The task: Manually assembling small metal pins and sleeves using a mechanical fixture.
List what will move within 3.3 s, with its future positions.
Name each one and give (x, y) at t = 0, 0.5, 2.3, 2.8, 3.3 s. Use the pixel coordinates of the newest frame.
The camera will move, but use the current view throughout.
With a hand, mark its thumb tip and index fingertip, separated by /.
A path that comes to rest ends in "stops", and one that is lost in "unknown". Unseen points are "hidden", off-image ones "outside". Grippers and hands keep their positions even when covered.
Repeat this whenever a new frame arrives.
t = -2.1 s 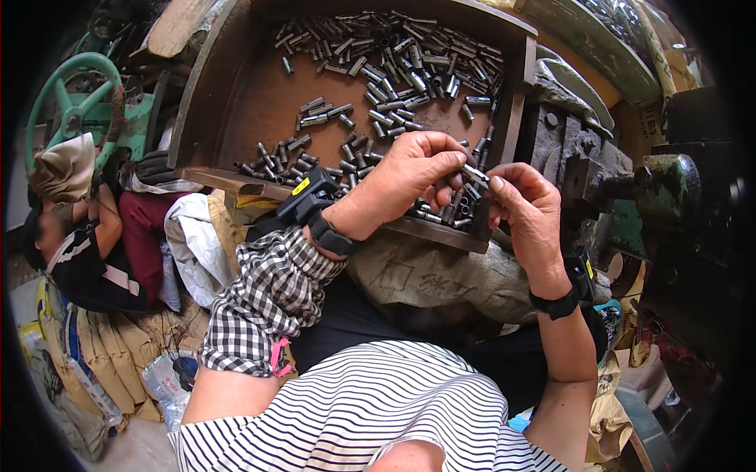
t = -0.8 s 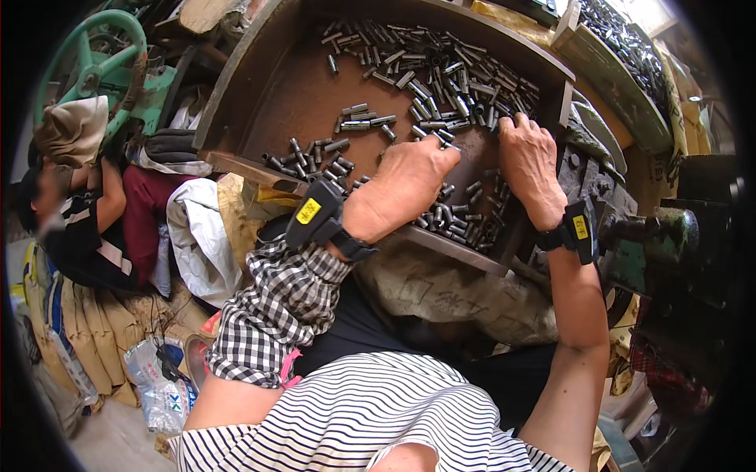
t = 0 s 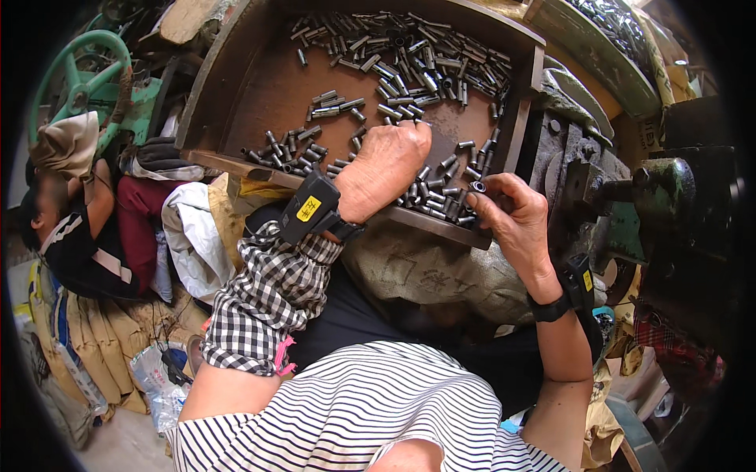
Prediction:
shiny metal sleeve: (477, 186) (486, 184) (492, 179) (508, 177) (486, 180)
left hand: (412, 147)/(413, 139) (467, 166)/(464, 164) (477, 170)/(483, 170) (461, 151)/(468, 149) (473, 166)/(479, 167)
right hand: (475, 197)/(484, 192) (492, 184)/(490, 180) (508, 181)/(503, 176) (531, 175)/(528, 173) (510, 181)/(506, 179)

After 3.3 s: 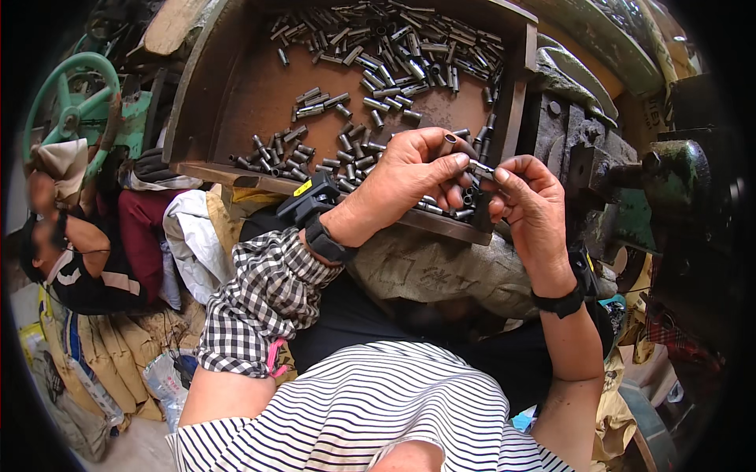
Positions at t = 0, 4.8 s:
left hand: (464, 156)/(472, 156) (478, 129)/(477, 110)

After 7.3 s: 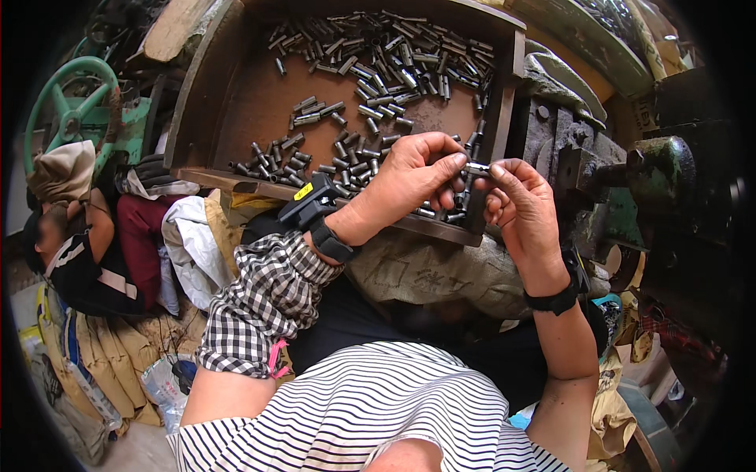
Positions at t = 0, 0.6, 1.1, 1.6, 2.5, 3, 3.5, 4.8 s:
shiny metal sleeve: (477, 170) (450, 177) hidden hidden hidden hidden hidden hidden
left hand: (465, 159)/(468, 162) (446, 193)/(459, 147) (397, 142)/(394, 125) (403, 152)/(391, 140) (448, 155)/(454, 152) (451, 157)/(456, 159) (464, 189)/(475, 161) (399, 149)/(388, 139)
right hand: (502, 167)/(497, 169) (467, 167)/(468, 172) (423, 108)/(420, 101) (460, 193)/(462, 172) (484, 171)/(478, 170) (485, 172)/(478, 170) (485, 174)/(488, 171) (459, 189)/(459, 183)

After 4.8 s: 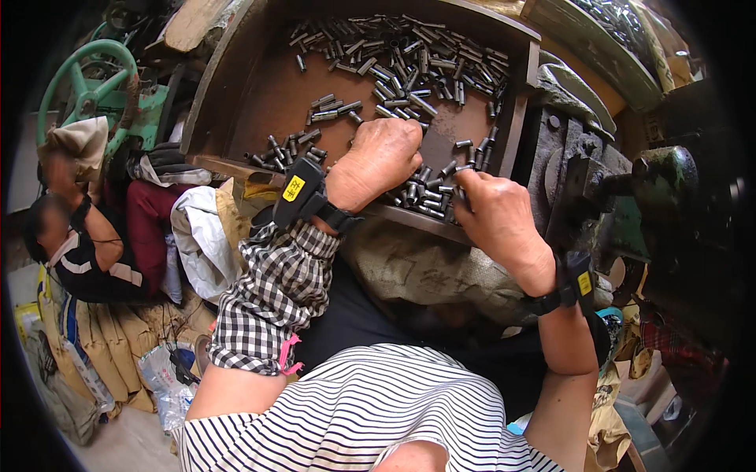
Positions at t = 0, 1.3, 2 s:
left hand: (415, 154)/(404, 143) (457, 148)/(460, 149) (455, 159)/(461, 157)
right hand: (472, 197)/(472, 191) (494, 153)/(493, 152) (482, 164)/(483, 163)

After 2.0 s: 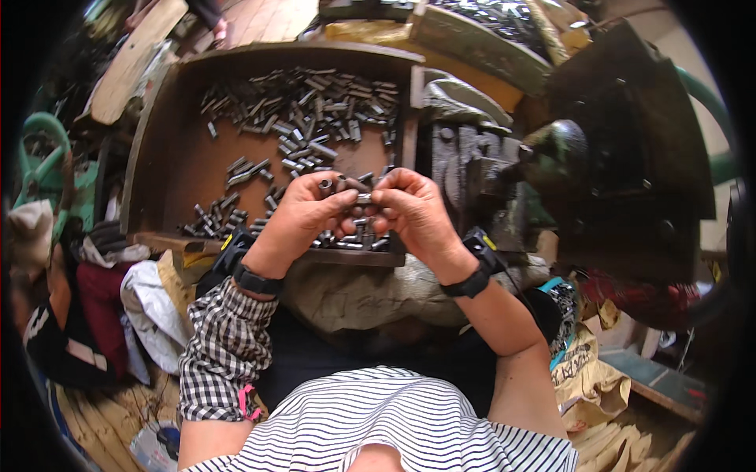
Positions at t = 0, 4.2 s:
shiny metal pin and sleeve: (364, 198) (473, 179)
left hand: (352, 193)/(358, 190) (469, 176)/(468, 172)

